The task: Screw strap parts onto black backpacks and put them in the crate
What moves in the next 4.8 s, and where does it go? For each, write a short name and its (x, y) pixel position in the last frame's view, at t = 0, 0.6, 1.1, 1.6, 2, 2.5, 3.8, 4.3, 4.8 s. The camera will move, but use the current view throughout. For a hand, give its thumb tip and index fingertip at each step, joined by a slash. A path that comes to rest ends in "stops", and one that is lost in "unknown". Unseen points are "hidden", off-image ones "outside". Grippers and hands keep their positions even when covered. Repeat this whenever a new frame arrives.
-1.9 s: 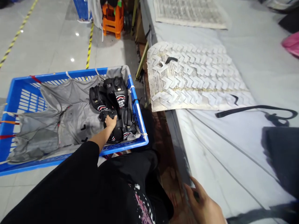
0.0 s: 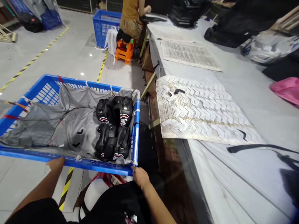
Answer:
blue plastic crate with grey liner: (70, 124) (83, 114) (101, 122) (112, 124) (122, 133) (125, 129) outside stops
right hand: (130, 174)/(131, 171) (219, 213)/(240, 214) outside outside outside outside outside outside unknown

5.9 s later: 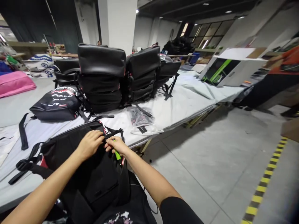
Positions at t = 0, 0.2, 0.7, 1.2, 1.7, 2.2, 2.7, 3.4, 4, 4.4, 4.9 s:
black shark-print backpack: (86, 171) (86, 162) (89, 146) (80, 143) (79, 146) (80, 142) (79, 143) (79, 145) (83, 147) (79, 158) (87, 168)
green electric screwdriver: (117, 154) (115, 154) (116, 148) (109, 146) (117, 138) (119, 140) (116, 142) (116, 141) (114, 141) (117, 144) (108, 147)
left hand: (98, 139)/(100, 136) (106, 140)/(103, 140) (97, 130)/(94, 131) (104, 153)/(104, 152) (102, 144)/(100, 139) (103, 147)/(103, 147) (102, 147)/(103, 150) (102, 147)/(104, 149) (102, 148)/(102, 145) (100, 151)/(97, 144) (99, 147)/(95, 146)
right hand: (106, 142)/(106, 142) (104, 141)/(105, 142) (106, 137)/(106, 136) (105, 143)/(102, 145) (109, 136)/(110, 138) (110, 139)/(111, 143) (108, 143)/(110, 146) (108, 142)/(110, 145) (106, 143)/(108, 146) (108, 144)/(107, 140) (101, 146)/(94, 143)

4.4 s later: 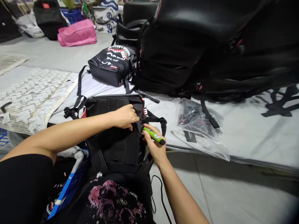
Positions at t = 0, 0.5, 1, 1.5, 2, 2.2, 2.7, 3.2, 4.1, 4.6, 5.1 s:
black shark-print backpack: (114, 132) (124, 143) (123, 142) (123, 141) (124, 138) (126, 138) (125, 138) (126, 138) (124, 138) stops
green electric screwdriver: (154, 136) (143, 134) (133, 145) (140, 130) (138, 122) (139, 122) (134, 122) (131, 123) (130, 122) (124, 124) (122, 124)
left hand: (131, 130)/(131, 122) (132, 127)/(129, 123) (126, 118)/(135, 97) (126, 121)/(138, 100) (129, 118)/(137, 100) (128, 118)/(135, 98) (128, 118)/(134, 99) (128, 117)/(134, 100) (125, 119)/(134, 100) (113, 122)/(125, 99) (108, 118)/(118, 98)
right hand: (144, 130)/(144, 125) (136, 128)/(130, 121) (128, 138)/(123, 130) (133, 126)/(136, 123) (133, 120)/(134, 120) (134, 125)/(133, 122) (137, 125)/(128, 123) (136, 125)/(129, 124) (136, 125)/(128, 125) (124, 126)/(118, 121) (122, 126)/(117, 121)

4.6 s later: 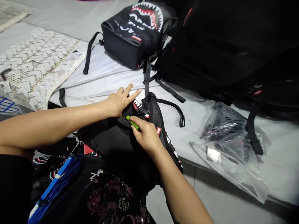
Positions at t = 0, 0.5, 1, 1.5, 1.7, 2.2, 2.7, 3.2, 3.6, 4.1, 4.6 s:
black shark-print backpack: (128, 143) (130, 142) (130, 138) (129, 139) (128, 140) (128, 142) (127, 141) (129, 142) (127, 140) (128, 140) (116, 132)
green electric screwdriver: (134, 123) (131, 122) (126, 120) (125, 120) (125, 120) (124, 118) (123, 117) (126, 120) (122, 117) (124, 118) (122, 115)
left hand: (121, 115)/(142, 89) (115, 110)/(132, 86) (115, 108)/(130, 85) (114, 106)/(130, 86) (114, 106)/(130, 86) (114, 107)/(130, 87) (115, 107)/(129, 87) (115, 107)/(129, 88) (115, 107)/(129, 88) (113, 108)/(129, 88) (114, 105)/(126, 87)
right hand: (133, 125)/(126, 118) (131, 125)/(125, 117) (122, 121)/(120, 113) (123, 119)/(120, 113) (122, 118)/(121, 114) (121, 115)/(120, 113) (122, 117)/(120, 113) (122, 116)/(120, 112) (122, 116)/(120, 112) (123, 118)/(121, 113) (120, 116)/(120, 115)

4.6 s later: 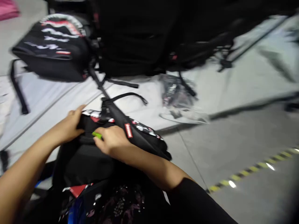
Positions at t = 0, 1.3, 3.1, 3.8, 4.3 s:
black shark-print backpack: (103, 152) (110, 145) (113, 163) (114, 159) (110, 159)
green electric screwdriver: (97, 135) (200, 128) hidden hidden hidden
small black and red strap part: hidden hidden (128, 154) (109, 124) (99, 132)
left hand: (85, 129)/(86, 106) (85, 122)/(84, 106) (115, 155)/(122, 157) (96, 143)/(91, 134) (86, 144)/(68, 132)
right hand: (96, 138)/(95, 136) (176, 117)/(179, 115) unknown

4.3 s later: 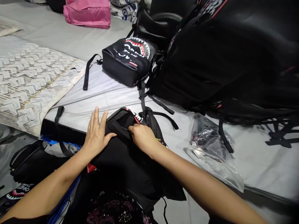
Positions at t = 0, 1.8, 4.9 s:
black shark-print backpack: (131, 156) hidden (132, 34)
black shark-print backpack: (33, 168) (33, 168) (143, 150)
right hand: (134, 131)/(130, 133) (130, 20)/outside (160, 182)/(156, 174)

